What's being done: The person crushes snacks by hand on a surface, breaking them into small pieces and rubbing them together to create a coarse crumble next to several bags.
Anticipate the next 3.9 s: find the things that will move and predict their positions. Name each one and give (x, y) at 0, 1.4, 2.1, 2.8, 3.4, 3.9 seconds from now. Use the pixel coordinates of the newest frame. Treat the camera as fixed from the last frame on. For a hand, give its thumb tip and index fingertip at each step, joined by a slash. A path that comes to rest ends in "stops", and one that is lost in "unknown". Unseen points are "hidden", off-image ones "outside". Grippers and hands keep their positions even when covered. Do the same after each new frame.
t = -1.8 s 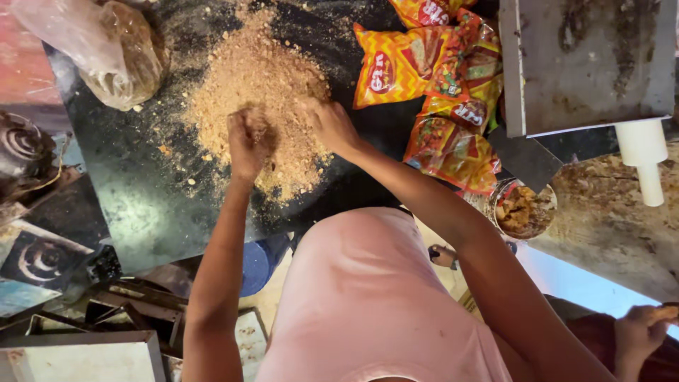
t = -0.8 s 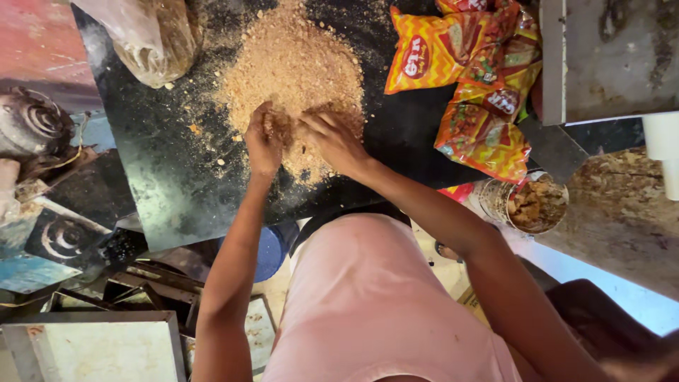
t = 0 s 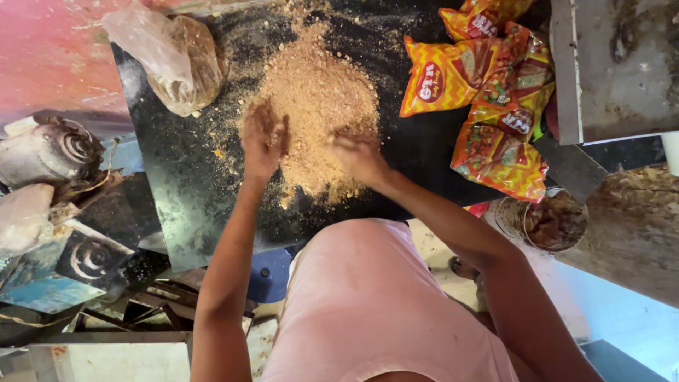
pile of tan snack crumbs: (315, 115) (318, 98) (321, 104) (313, 115) (313, 121) (307, 121)
left hand: (284, 122)/(265, 100) (258, 90)/(297, 79) (278, 70)/(305, 66) (270, 81)/(259, 64) (307, 158)/(299, 133) (310, 153)/(317, 139)
right hand: (333, 156)/(324, 149) (298, 89)/(293, 103) (301, 82)/(287, 61) (340, 128)/(337, 116) (350, 120)/(350, 116) (406, 203)/(405, 199)

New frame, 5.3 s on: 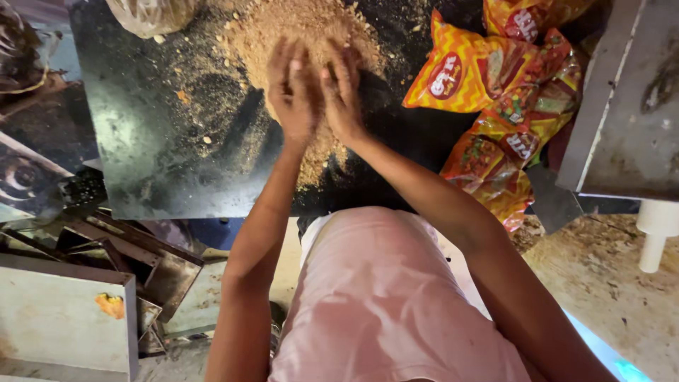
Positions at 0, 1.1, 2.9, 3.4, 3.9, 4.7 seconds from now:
pile of tan snack crumbs: (306, 58) (314, 44) hidden hidden (307, 35) (303, 44)
left hand: (298, 67)/(288, 42) (285, 29)/(316, 24) unknown
right hand: (326, 77)/(331, 48) (293, 32)/(280, 14) unknown

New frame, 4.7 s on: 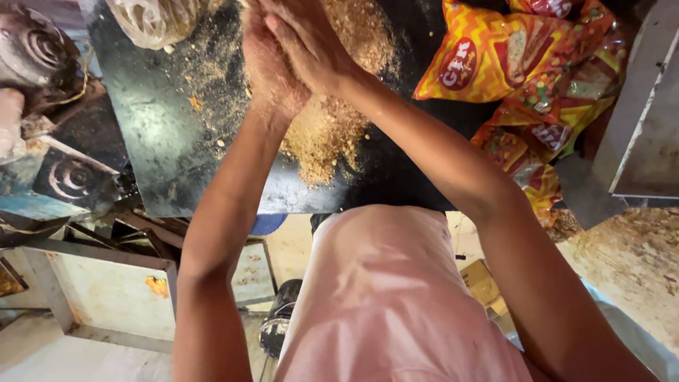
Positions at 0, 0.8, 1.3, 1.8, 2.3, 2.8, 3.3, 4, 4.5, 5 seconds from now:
pile of tan snack crumbs: (327, 74) (338, 77) (329, 69) (335, 76) (333, 55) (338, 50) (315, 39) (319, 54) (326, 58) (329, 56)
left hand: (248, 10)/outside (258, 29)/outside (208, 38)/outside (309, 54)/(285, 26) (319, 100)/(300, 64) (323, 113)/(311, 77) (229, 56)/(178, 33) (276, 98)/(281, 76) (280, 97)/(279, 90) (286, 118)/(259, 95)
right hand: (278, 20)/outside (288, 80)/(271, 23) (311, 91)/(275, 70) (347, 49)/(332, 37) (357, 74)/(344, 56) (339, 45)/(339, 34) (339, 110)/(319, 99) (328, 135)/(320, 123) (323, 167)/(317, 149) (339, 83)/(354, 92)

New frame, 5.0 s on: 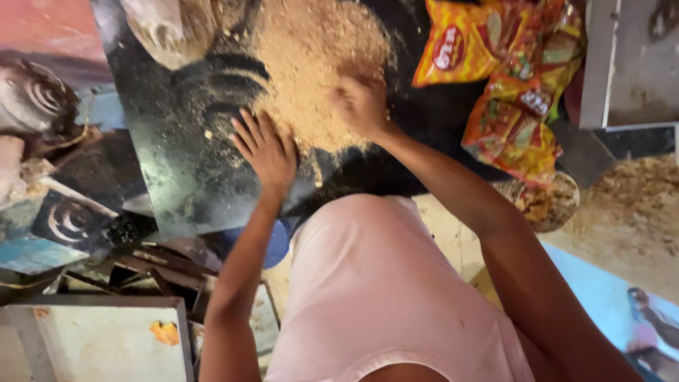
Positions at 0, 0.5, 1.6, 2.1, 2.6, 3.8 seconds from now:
pile of tan snack crumbs: (318, 69) (319, 62) (331, 49) (331, 78) (326, 82) (307, 76)
left hand: (285, 129)/(258, 111) (302, 84)/(324, 62) outside/(324, 1) outside (309, 11)/(339, 19) (271, 18)/outside
right hand: (330, 91)/(343, 100) (325, 84)/(318, 58) (309, 50)/(299, 4) (359, 19)/outside outside (311, 14)/(317, 9)

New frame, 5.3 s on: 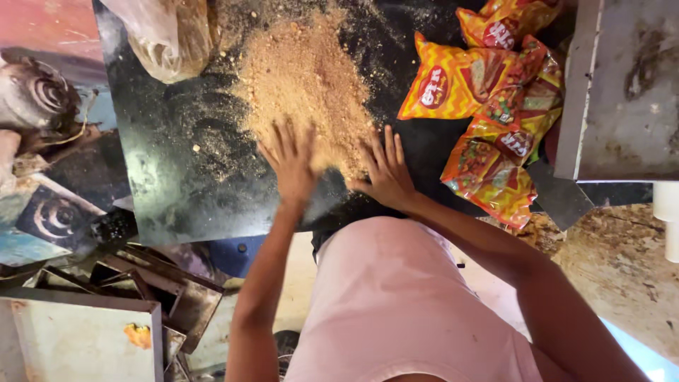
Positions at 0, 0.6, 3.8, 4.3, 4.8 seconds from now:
pile of tan snack crumbs: (302, 93) (307, 85) (309, 89) (312, 86) (315, 83)
left hand: (321, 161)/(310, 116) (283, 57)/(282, 45) (320, 44)/(306, 34) unknown
right hand: (348, 173)/(358, 127) (317, 27)/(314, 40) (288, 29)/(285, 38) unknown

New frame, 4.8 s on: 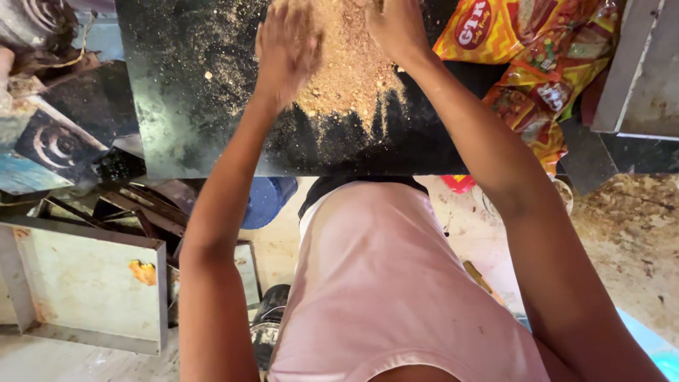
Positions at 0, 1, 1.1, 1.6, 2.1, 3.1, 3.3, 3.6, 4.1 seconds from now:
pile of tan snack crumbs: (339, 51) (367, 53) (367, 60) (354, 64) (344, 52) (401, 26) (389, 25) stops
left hand: (315, 37)/(300, 0) (326, 75)/(327, 57) (332, 104)/(331, 83) (333, 115)/(334, 117) (328, 75)/(346, 69) outside outside outside outside
right hand: (373, 4)/(377, 1) (403, 86)/(398, 75) (399, 111)/(397, 94) (415, 109)/(428, 86) (362, 79)/(354, 59) outside outside outside outside

